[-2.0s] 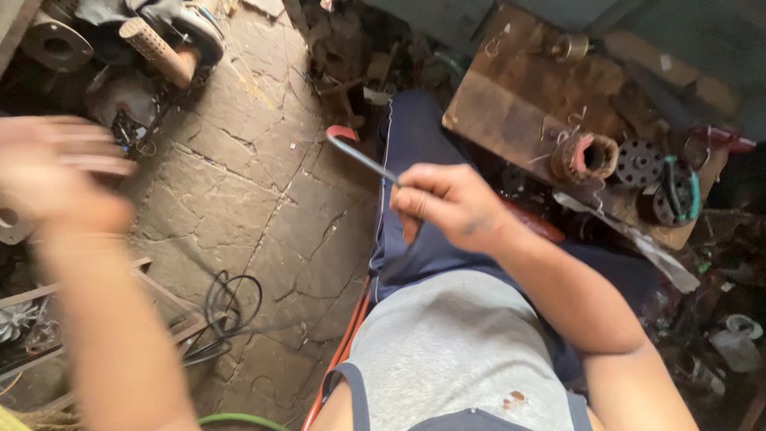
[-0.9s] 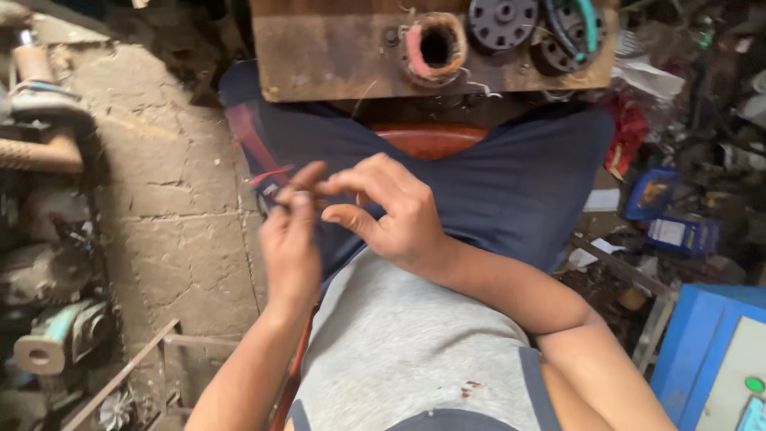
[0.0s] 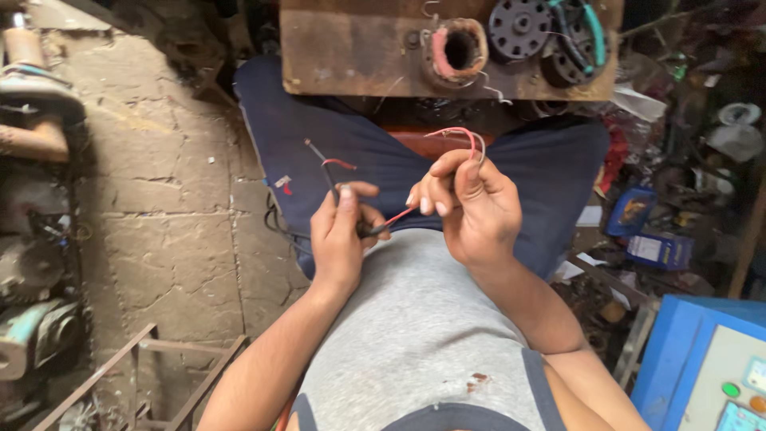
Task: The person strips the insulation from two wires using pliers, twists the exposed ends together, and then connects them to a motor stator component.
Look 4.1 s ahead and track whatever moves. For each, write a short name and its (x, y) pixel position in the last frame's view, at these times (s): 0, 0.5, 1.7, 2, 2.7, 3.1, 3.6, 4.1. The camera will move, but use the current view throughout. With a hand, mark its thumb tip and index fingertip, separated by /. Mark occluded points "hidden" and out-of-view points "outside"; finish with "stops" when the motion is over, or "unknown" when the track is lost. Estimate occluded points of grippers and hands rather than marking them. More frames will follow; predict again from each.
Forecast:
black cable with red and grey wire ends: (381, 226) (403, 226) (377, 210) (378, 235) (398, 223) (397, 223) (410, 169) (408, 175)
left hand: (344, 188)/(371, 191) (365, 198)/(386, 216) (369, 182)/(381, 187) (338, 174)/(365, 170) (385, 190)/(398, 195) (366, 183)/(367, 181) (391, 153)/(413, 150) (392, 147)/(405, 165)
right hand: (480, 162)/(438, 167) (577, 126)/(544, 144) (437, 162)/(397, 148) (437, 164)/(403, 170) (407, 185)/(403, 179) (452, 189)/(428, 181) (458, 191)/(430, 217) (438, 204)/(414, 229)

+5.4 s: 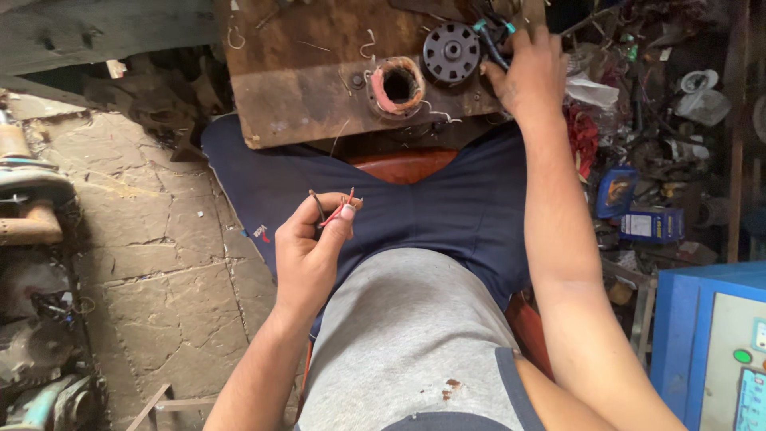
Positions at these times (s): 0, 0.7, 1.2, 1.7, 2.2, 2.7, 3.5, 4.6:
black cable with red and grey wire ends: (332, 215) (291, 209) (254, 234) (270, 243) (268, 241) (271, 242) (268, 245) (270, 258)
teal and black handled pliers: (494, 34) (567, 149) (320, 223) (322, 239) (329, 224) (319, 234) (321, 241) (324, 246)
left hand: (350, 208)/(355, 202) (310, 206)/(314, 197) (280, 228)/(285, 220) (294, 235)/(296, 234) (283, 232)/(291, 230) (291, 241)/(284, 235) (290, 236)/(285, 230) (294, 242)/(280, 240)
right hand: (487, 67)/(511, 45) (584, 134)/(558, 144) (326, 232)/(336, 209) (322, 247)/(347, 229) (335, 247)/(327, 240) (336, 235)/(336, 224) (334, 249)/(347, 240) (329, 266)/(354, 246)

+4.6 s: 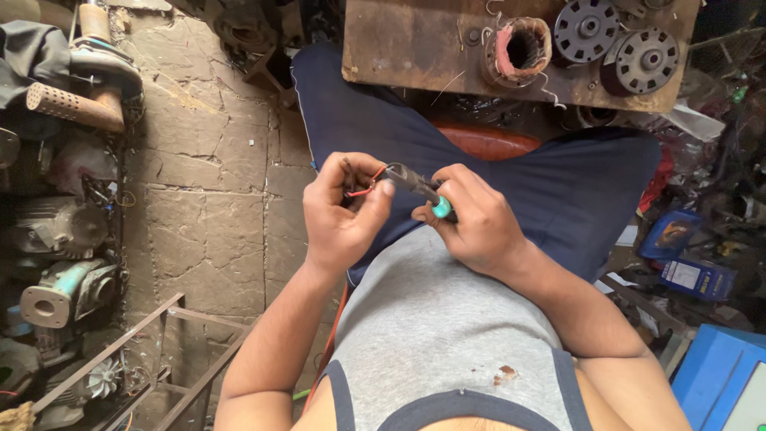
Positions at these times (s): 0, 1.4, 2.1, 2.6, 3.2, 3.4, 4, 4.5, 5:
black cable with red and grey wire ends: (361, 190) (364, 180) (366, 177) (368, 194) (350, 163) (359, 164) (376, 177) (377, 186) (394, 178)
teal and black handled pliers: (426, 192) (430, 185) (429, 179) (439, 192) (439, 170) (432, 165) (428, 177) (436, 179) (445, 176)
left hand: (389, 181)/(377, 174) (383, 164)/(385, 156) (392, 161)/(394, 158) (401, 181)/(401, 185) (363, 166)/(354, 149) (370, 159)/(373, 150) (391, 169)/(389, 161) (388, 171)/(390, 170) (428, 169)/(407, 174)
right hand: (410, 217)/(442, 204) (410, 213)/(432, 203) (406, 207)/(432, 195) (415, 200)/(451, 197) (433, 187)/(423, 170) (435, 177)/(439, 161) (439, 182)/(445, 181) (452, 186)/(454, 180) (443, 196)/(446, 181)

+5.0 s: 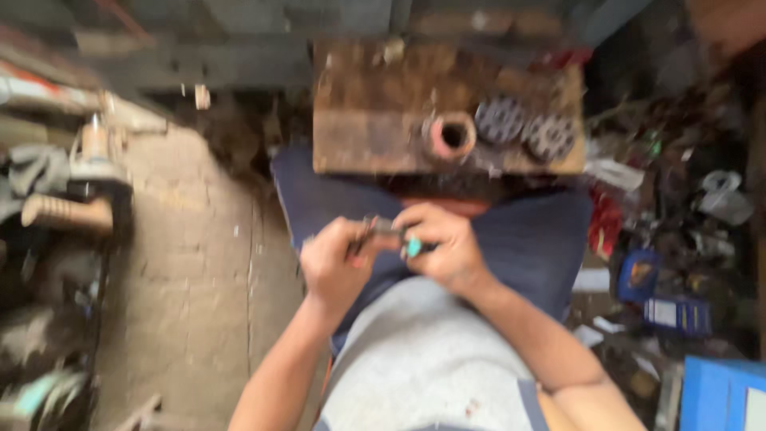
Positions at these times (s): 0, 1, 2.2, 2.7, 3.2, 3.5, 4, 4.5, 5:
black cable with red and grey wire ends: (358, 245) (338, 219) (417, 256) (415, 259) (413, 248) (408, 236) (392, 242) (386, 266) (368, 267)
teal and black handled pliers: (401, 239) (567, 133) (557, 139) stops
left hand: (385, 236)/(368, 241) (350, 210)/(351, 206) (418, 255)/(428, 240) (410, 258)/(420, 245) (422, 240)/(418, 233) (409, 234)/(414, 223) (397, 234)/(392, 227) (394, 254)/(396, 243) (379, 251)/(379, 246)
right hand: (405, 256)/(405, 244) (552, 146)/(569, 145) (439, 233)/(450, 234) (421, 252)/(433, 245) (431, 238)/(445, 240) (420, 222)/(440, 236) (411, 240)/(417, 227) (410, 254)/(414, 247) (480, 196)/(478, 196)

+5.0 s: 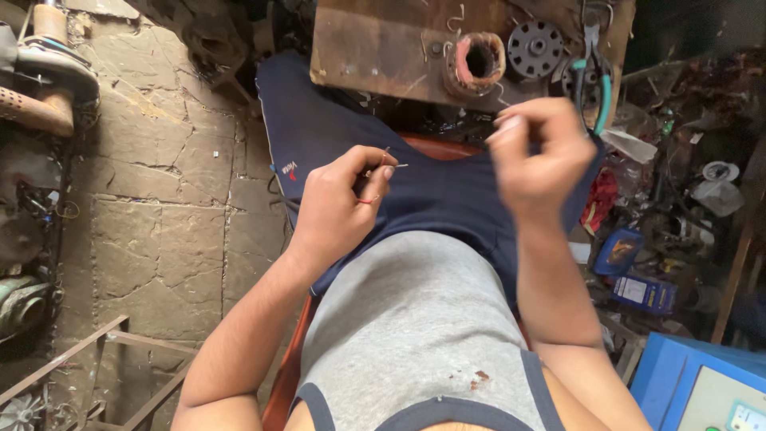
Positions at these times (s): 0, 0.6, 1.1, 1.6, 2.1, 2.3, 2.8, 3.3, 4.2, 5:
black cable with red and grey wire ends: (371, 183) (347, 132) (349, 126) (354, 129) (359, 142) (360, 141) (367, 112) (346, 103) (377, 162) (383, 154)
teal and black handled pliers: (591, 77) (594, 68) (505, 145) (422, 144) (425, 157) (428, 158) (447, 127) (382, 29) (393, 47) (393, 47)
left hand: (388, 166)/(388, 161) (371, 121)/(375, 118) (371, 116)/(373, 112) (377, 118)/(379, 114) (374, 133)/(374, 136) (383, 132)/(379, 130) (398, 95)/(362, 109) (362, 85)/(356, 79) (386, 158)/(383, 153) (395, 147)/(386, 138)
right hand: (512, 118)/(510, 118) (578, 94)/(600, 84) (469, 147)/(477, 139) (436, 161)/(430, 137) (441, 152)/(443, 147) (439, 156)/(440, 148) (421, 160)/(415, 133) (372, 62)/(390, 15) (403, 147)/(410, 147) (421, 133)/(420, 153)

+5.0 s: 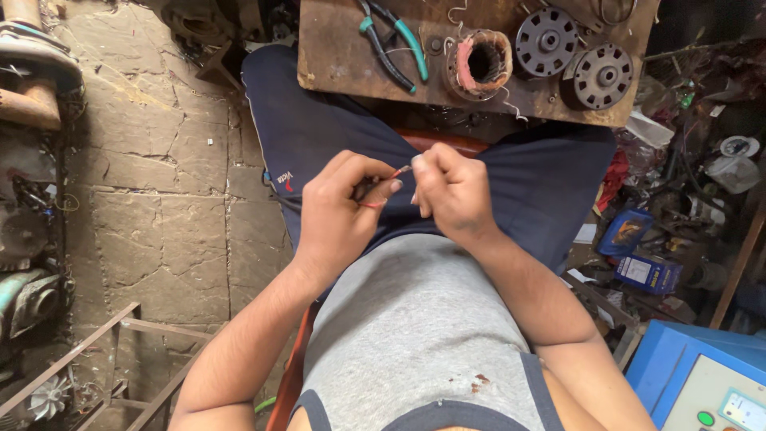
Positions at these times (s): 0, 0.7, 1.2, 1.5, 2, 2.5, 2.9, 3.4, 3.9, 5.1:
black cable with red and grey wire ends: (383, 186) (385, 189) (400, 187) (471, 273) (390, 137) (393, 243) (351, 253) (356, 245) (348, 243) (361, 234)
left hand: (395, 180)/(386, 172) (357, 160)/(312, 123) (247, 200)/(239, 203) (98, 259)/(95, 267) (192, 68)/(193, 74) outside outside outside outside outside
right hand: (423, 160)/(422, 180) (411, 151)/(404, 134) (627, 117)/(641, 110) outside (417, 169)/(422, 156) (424, 176)/(416, 165) (448, 147)/(439, 136) (438, 135)/(428, 124) (432, 134)/(422, 123) (435, 138)/(426, 128)

